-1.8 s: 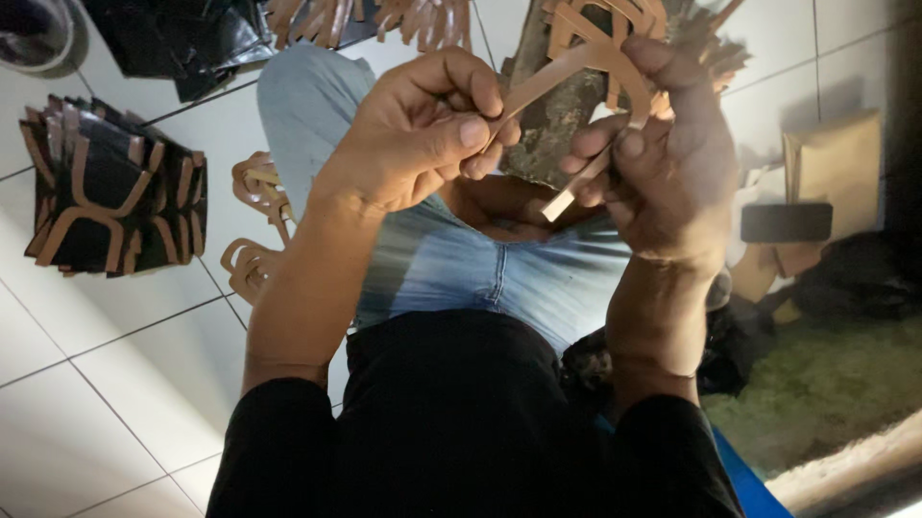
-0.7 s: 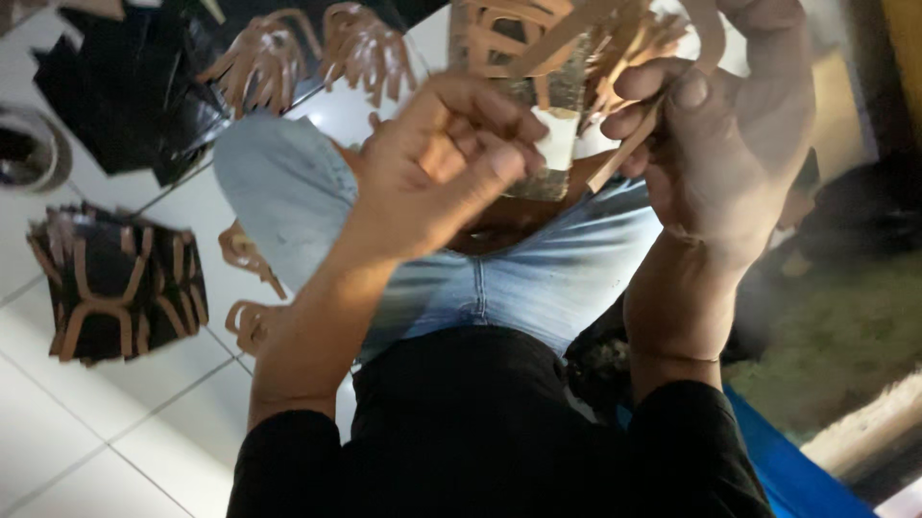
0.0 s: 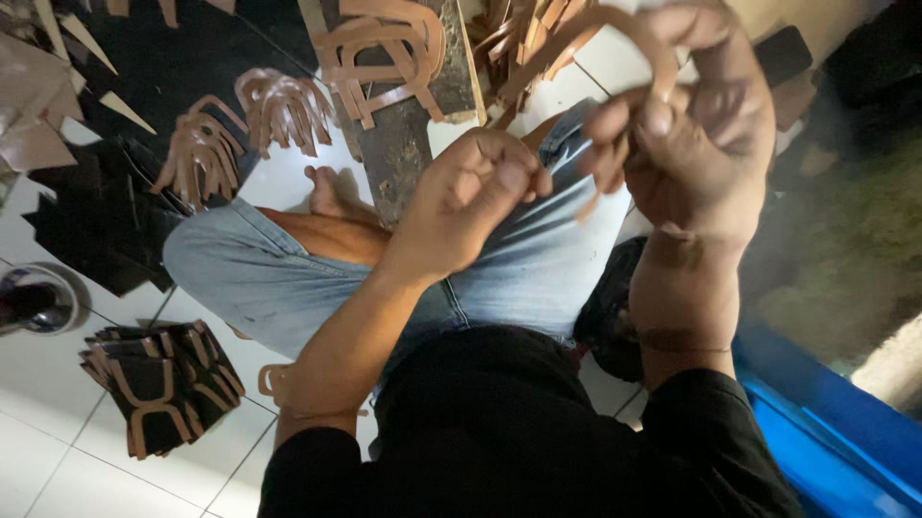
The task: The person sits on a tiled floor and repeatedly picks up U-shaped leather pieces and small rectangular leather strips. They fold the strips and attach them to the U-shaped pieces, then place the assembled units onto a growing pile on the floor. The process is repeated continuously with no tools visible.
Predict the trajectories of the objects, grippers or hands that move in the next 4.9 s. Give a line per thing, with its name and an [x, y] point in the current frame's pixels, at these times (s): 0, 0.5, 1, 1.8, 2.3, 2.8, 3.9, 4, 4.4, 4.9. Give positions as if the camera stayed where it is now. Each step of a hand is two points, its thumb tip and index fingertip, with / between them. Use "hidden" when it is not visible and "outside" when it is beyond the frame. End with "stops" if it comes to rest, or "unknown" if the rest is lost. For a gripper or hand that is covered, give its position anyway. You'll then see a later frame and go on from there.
tan U-shaped leather piece: [608, 20] [523, 84] [445, 102] [441, 52] [405, 125] [388, 111] [459, 181] [522, 119] [429, 144] [304, 176]
yellowish U-shaped backing strip: hidden hidden hidden hidden hidden hidden hidden [417, 155] [215, 137] [292, 202]
left hand: [512, 171]/[531, 162] [445, 145]/[484, 108] [424, 156]/[430, 111] [388, 146]/[395, 129] [448, 174]/[453, 150] [435, 175]/[424, 125] [443, 209]/[448, 196] [382, 186]/[376, 195] [208, 171]/[211, 168] [282, 224]/[297, 213]
right hand: [663, 105]/[656, 39] [578, 98]/[565, 79] [480, 152]/[476, 131] [491, 75]/[498, 60] [473, 186]/[468, 162] [485, 193]/[479, 171] [489, 191]/[490, 176] [583, 129]/[557, 84] [708, 31]/outside [371, 273]/[347, 252]

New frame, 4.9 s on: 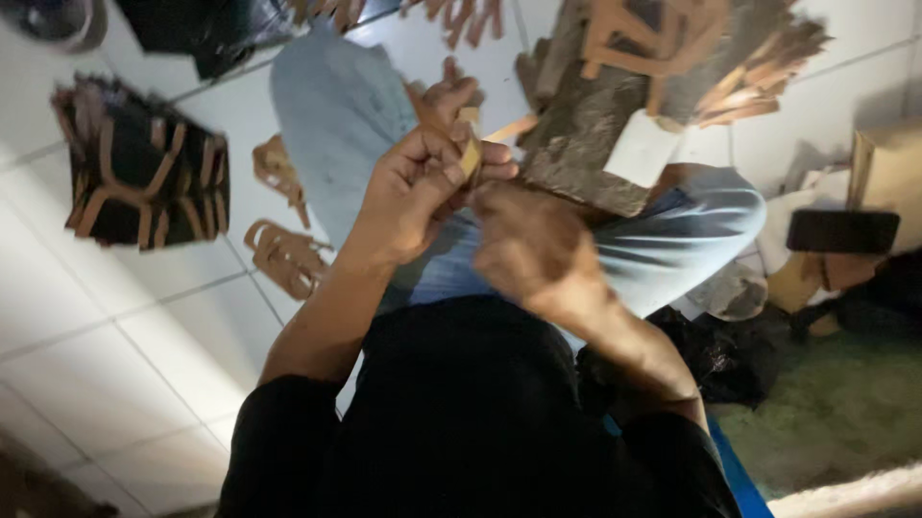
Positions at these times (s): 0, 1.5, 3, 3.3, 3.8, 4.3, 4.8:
tan U-shaped leather piece: [501, 135] [277, 260] hidden hidden hidden hidden hidden
tan U-shaped leather piece: hidden hidden outside [708, 40] [719, 92] [714, 134] [741, 99]
left hand: [452, 167]/[461, 162] [257, 220]/[250, 200] [607, 50]/[617, 22] [679, 52]/outside [703, 116]/[703, 75] [705, 129]/[738, 99] [674, 164]/[687, 144]
right hand: [503, 259]/[493, 228] [377, 248]/[372, 244] outside [759, 97]/[762, 83] [711, 127]/[738, 105] [718, 143]/[724, 138] [690, 162]/[708, 151]

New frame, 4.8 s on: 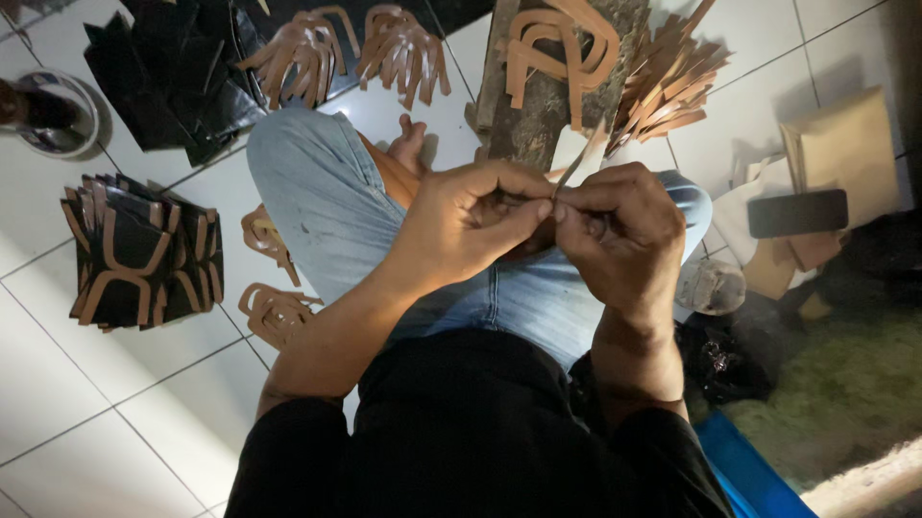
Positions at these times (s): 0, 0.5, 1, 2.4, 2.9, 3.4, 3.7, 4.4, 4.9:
tan U-shaped leather piece: [579, 155] [558, 153] [456, 162] hidden [160, 297] [258, 277] hidden hidden hidden
tan U-shaped leather piece: hidden hidden hidden hidden hidden hidden [627, 49] [536, 44] [505, 87]
left hand: [540, 212]/[548, 195] [514, 226]/[515, 197] [464, 230]/[453, 218] unknown
right hand: [559, 207]/[566, 198] [560, 211]/[569, 203] [486, 224]/[489, 211] [271, 396]/[249, 396] [263, 411]/[261, 400] [449, 208]/[446, 198] [613, 67]/[628, 52] [592, 133]/[603, 118] [561, 198]/[559, 170]

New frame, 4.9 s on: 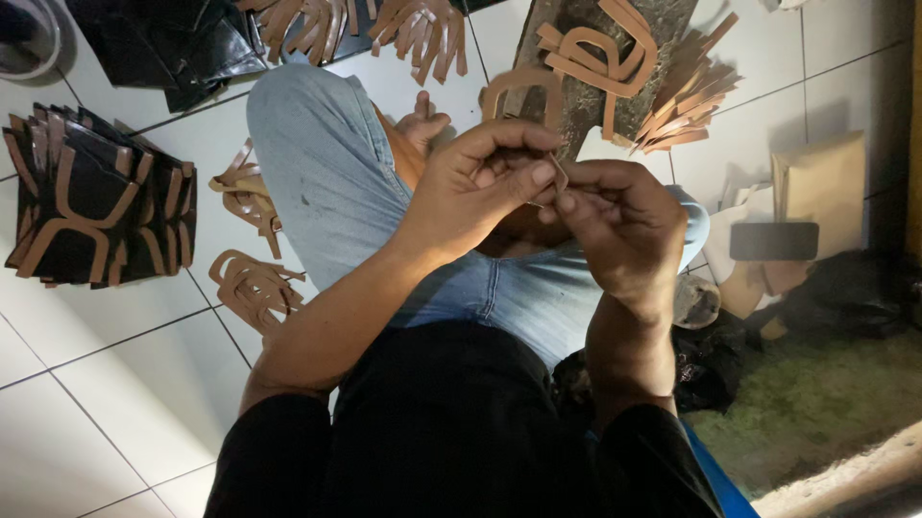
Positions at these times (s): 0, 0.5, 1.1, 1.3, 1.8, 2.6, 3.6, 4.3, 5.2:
tan U-shaped leather piece: [524, 79] [518, 61] [560, 146] [449, 200] [179, 331] [245, 291] hidden hidden hidden
yellowish U-shaped backing strip: hidden hidden [385, 160] [321, 152] [62, 286] [242, 183] stops
tan U-shaped leather piece: hidden hidden hidden hidden hidden [604, 67] [556, 126] [559, 170] [478, 146]
left hand: [539, 175]/[555, 141] [542, 191]/[546, 166] [331, 180]/[325, 163] [222, 191]/[212, 181] [16, 291]/[24, 290] [202, 211]/[198, 192] [569, 172]/[572, 139] [548, 200]/[550, 176] [485, 225]/[496, 210]
right hand: [569, 196]/[571, 168] [567, 190]/[563, 178] [705, 158]/[702, 140] [790, 132]/[748, 117] [222, 348]/[211, 338] [585, 105]/[595, 78] [604, 176]/[619, 153] [570, 185]/[578, 172] [494, 214]/[506, 209]

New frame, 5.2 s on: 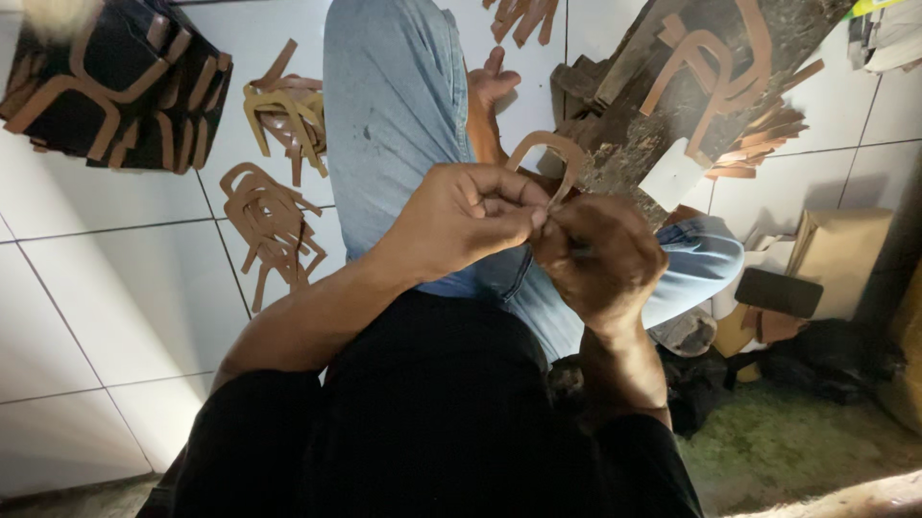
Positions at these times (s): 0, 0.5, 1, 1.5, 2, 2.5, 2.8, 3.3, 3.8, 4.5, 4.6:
tan U-shaped leather piece: [550, 141] [546, 155] [535, 151] [729, 215] [550, 188] [412, 190] [388, 149] [360, 171] [128, 233] [243, 205] [258, 195]
yellowish U-shaped backing strip: hidden hidden hidden [547, 231] [557, 216] [464, 257] [446, 231] [414, 186] [350, 184] [273, 127] [273, 127]
left hand: [535, 222]/[547, 210] [532, 227]/[548, 213] [521, 233]/[518, 232] [440, 228]/[447, 218] [490, 239]/[497, 170] [406, 231]/[330, 124] [327, 191]/[228, 107] [258, 164]/[251, 143] [27, 244]/[11, 225] [193, 234]/[159, 197] [201, 235]/[160, 198]
right hand: [545, 213]/[561, 213] [542, 219]/[560, 222] [516, 225]/[539, 221] [834, 215]/[845, 185] [526, 290]/[521, 258] [461, 193]/[450, 177] [426, 269]/[409, 246] [256, 201]/[248, 151] [183, 181]/[173, 174] [320, 133]/[320, 108] [434, 124]/[434, 96]

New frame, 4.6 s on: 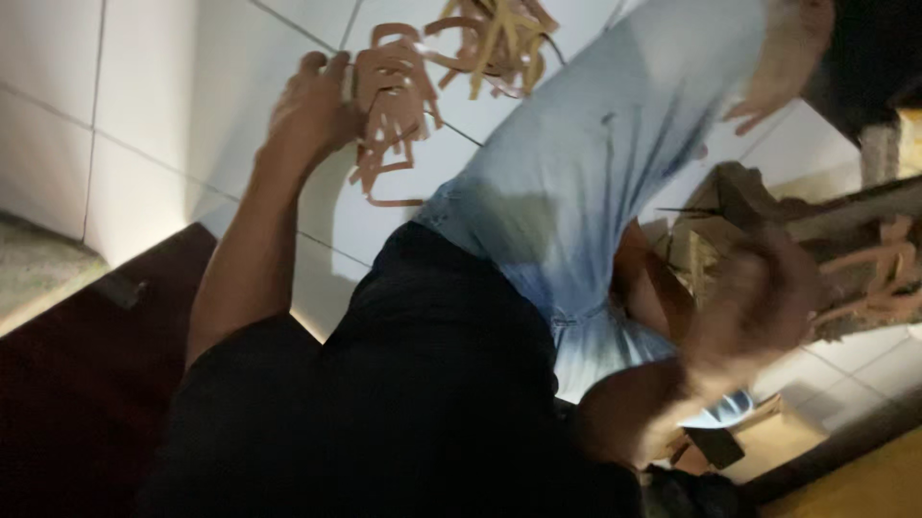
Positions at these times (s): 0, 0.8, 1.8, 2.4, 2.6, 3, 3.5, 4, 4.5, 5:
tan U-shaped leather piece: [893, 256] [895, 280] [783, 337] [758, 348] [765, 320] outside [345, 110] [360, 126] hidden hidden
yellowish U-shaped backing strip: hidden hidden hidden hidden [726, 313] [687, 301] [495, 44] stops
tan U-shaped leather piece: hidden hidden [896, 305] [896, 305] [896, 305] [896, 305] [896, 305] [896, 305] [893, 298] [852, 295]
left hand: [359, 118]/[343, 54] [813, 306]/[855, 308] [863, 368]/[893, 363] [828, 376]/[831, 363] [807, 287]/[806, 286] [392, 19]/[381, 7] [334, 87]/[344, 80] [350, 103]/[335, 71] [639, 111]/[677, 101] [854, 339]/[890, 343]
right hand: [751, 256]/[766, 233] outside [860, 380]/[917, 385] [814, 373]/[849, 377] [822, 418]/[851, 411] [800, 354]/[822, 342] [566, 78]/[582, 32] [733, 224]/[738, 203] outside [902, 335]/[906, 337]

